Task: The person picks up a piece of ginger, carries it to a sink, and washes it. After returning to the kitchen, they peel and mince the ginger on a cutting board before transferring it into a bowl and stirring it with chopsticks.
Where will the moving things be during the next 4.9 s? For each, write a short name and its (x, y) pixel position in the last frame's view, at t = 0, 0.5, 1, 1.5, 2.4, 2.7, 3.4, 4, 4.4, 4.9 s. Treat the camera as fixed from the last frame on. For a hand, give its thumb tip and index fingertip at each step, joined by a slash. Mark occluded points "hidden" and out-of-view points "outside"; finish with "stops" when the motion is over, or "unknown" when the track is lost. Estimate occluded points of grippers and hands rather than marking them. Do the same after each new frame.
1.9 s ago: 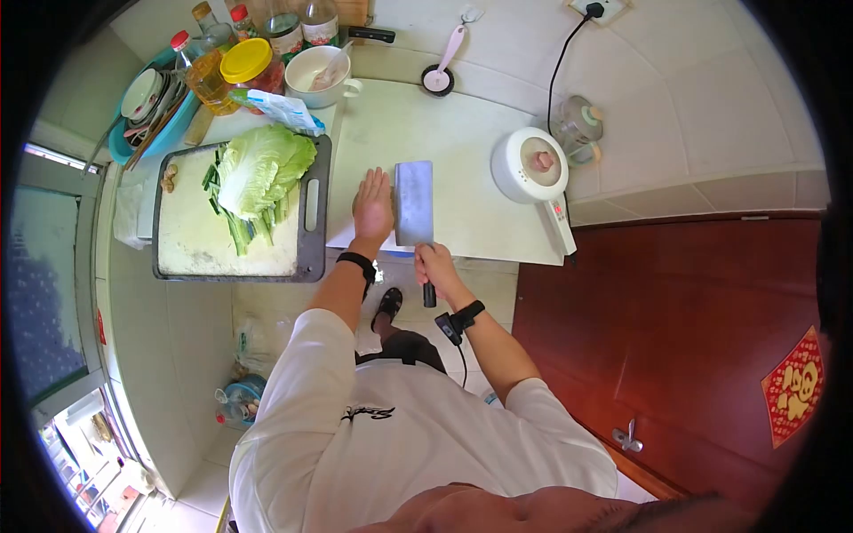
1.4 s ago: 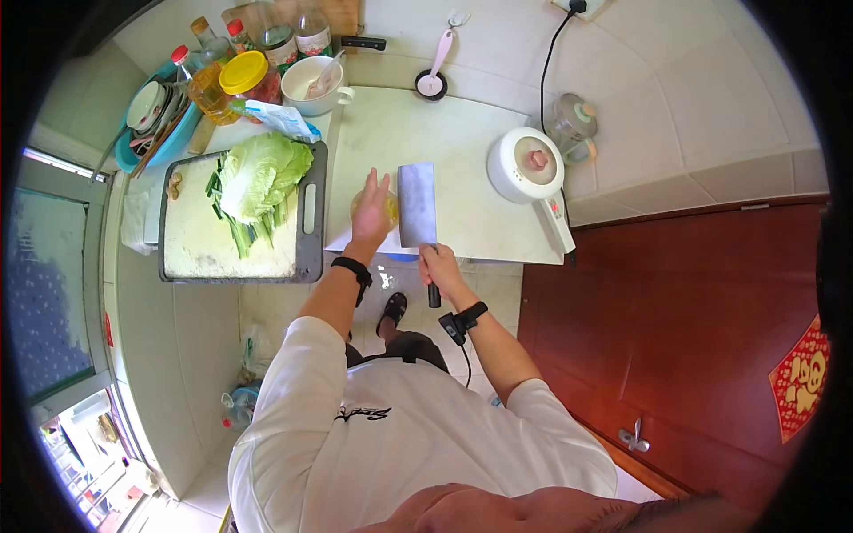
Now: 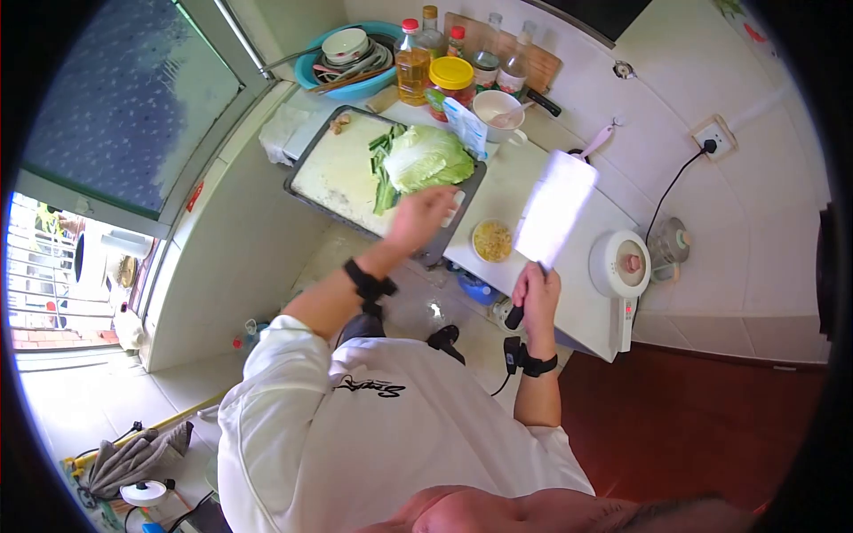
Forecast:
steel cleaver with black handle: (549, 227) (360, 182) (341, 177) (341, 166) (345, 171) stops
pair of wooden chopsticks: hidden hidden hidden hidden hidden hidden (336, 80) (321, 79) (217, 218) (347, 494)
left hand: (448, 197)/(453, 193) (325, 180)/(322, 176) (302, 161)/(303, 159) (314, 176)/(314, 173) (502, 235)/(502, 236) (505, 225)/(506, 219) (321, 105)/(316, 92) (294, 97)/(293, 94) (201, 258)/(195, 256) (335, 511)/(329, 505)
right hand: (530, 262)/(526, 279) (351, 213)/(361, 217) (334, 205)/(341, 203) (337, 195)/(345, 185) (559, 329)/(562, 327) (536, 285)/(550, 270) (478, 226)/(484, 217) (487, 208)/(495, 199) (423, 200)/(423, 176) (361, 485)/(366, 481)

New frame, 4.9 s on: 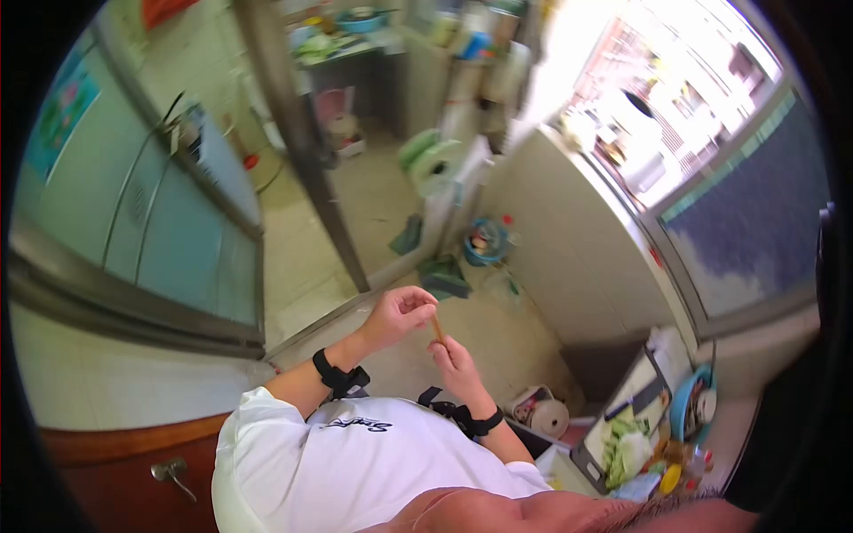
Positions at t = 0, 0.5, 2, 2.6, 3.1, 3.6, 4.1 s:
pair of wooden chopsticks: (437, 330) (226, 248) (388, 91) (431, 131) (431, 121) (438, 112) (434, 87)
chrome faucet handle: hidden hidden (476, 75) (487, 98) (488, 113) stops
left hand: (432, 312)/(437, 307) (213, 227)/(224, 228) (412, 81)/(414, 87) (455, 124)/(456, 131) (457, 128)/(458, 129) (436, 104)/(429, 107) (421, 81)/(416, 84)
right hand: (435, 346)/(431, 349) (237, 272)/(240, 281) (456, 83)/(470, 89) (478, 93)/(486, 91) (443, 109)/(436, 109) (452, 123)/(450, 121) (454, 115)/(453, 117)

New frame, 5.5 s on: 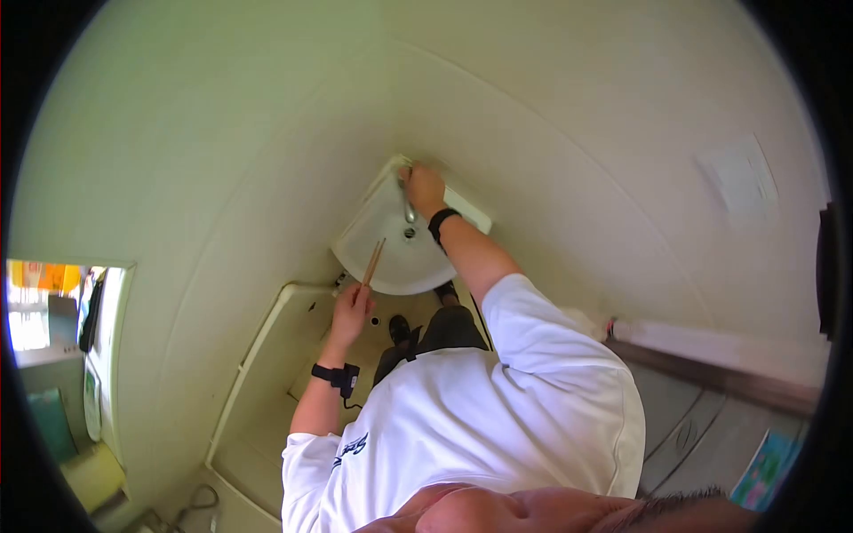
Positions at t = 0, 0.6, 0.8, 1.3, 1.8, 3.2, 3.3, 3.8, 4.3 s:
pair of wooden chopsticks: (371, 266) (586, 388) (617, 409) (678, 402) (734, 319) (719, 160) (706, 140) (654, 68) (694, 95)
white and blue plastic seasoning bag: hidden hidden hidden (663, 65) (663, 65) (663, 65) (663, 65) (659, 57) (696, 79)
left hand: (366, 289)/(370, 292) (589, 391)/(589, 388) (634, 400)/(627, 400) (683, 379)/(678, 387) (680, 272)/(679, 279) (647, 147)/(646, 148) (649, 135)/(647, 137) (624, 119)/(624, 121) (618, 116)/(617, 119)
right hand: (400, 171)/(412, 172) (572, 411)/(558, 411) (601, 433)/(592, 431) (685, 404)/(683, 398) (734, 325)/(733, 322) (718, 155)/(713, 157) (704, 136)/(702, 138) (653, 67)/(653, 69) (692, 90)/(693, 93)

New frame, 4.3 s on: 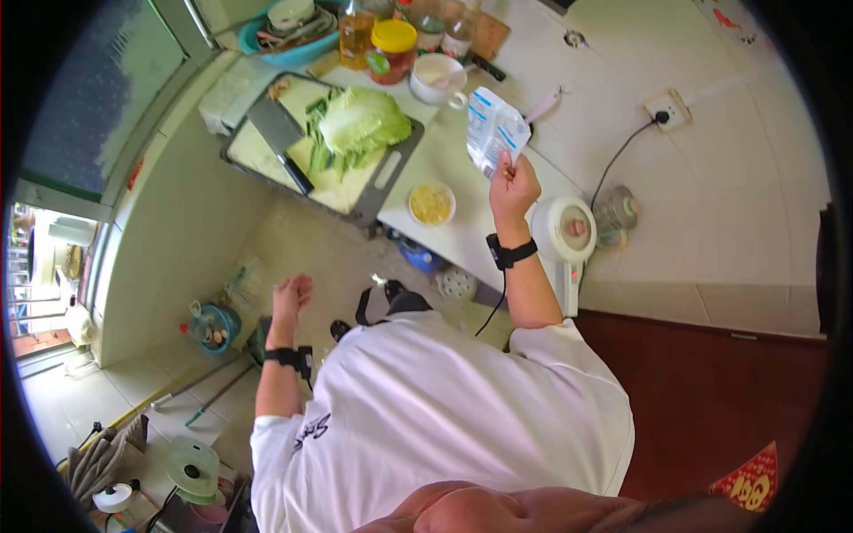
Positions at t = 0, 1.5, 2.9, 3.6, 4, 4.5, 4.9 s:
pair of wooden chopsticks: (509, 169) (492, 259) (492, 251) (495, 254) (495, 244) (500, 246) (543, 216)
white and blue plastic seasoning bag: (494, 131) (466, 229) (464, 225) (472, 224) (472, 214) (479, 219) (529, 172)
left hand: (297, 277)/(303, 276) (312, 287)/(318, 288) (316, 292)/(323, 291) (316, 290)/(323, 291) (312, 287)/(319, 289) (315, 286)/(321, 287) (321, 275)/(327, 276)
right hand: (500, 155)/(505, 165) (477, 242)/(479, 241) (477, 232)/(479, 235) (481, 235)/(485, 243) (481, 227)/(483, 229) (489, 232)/(493, 239) (541, 192)/(532, 193)

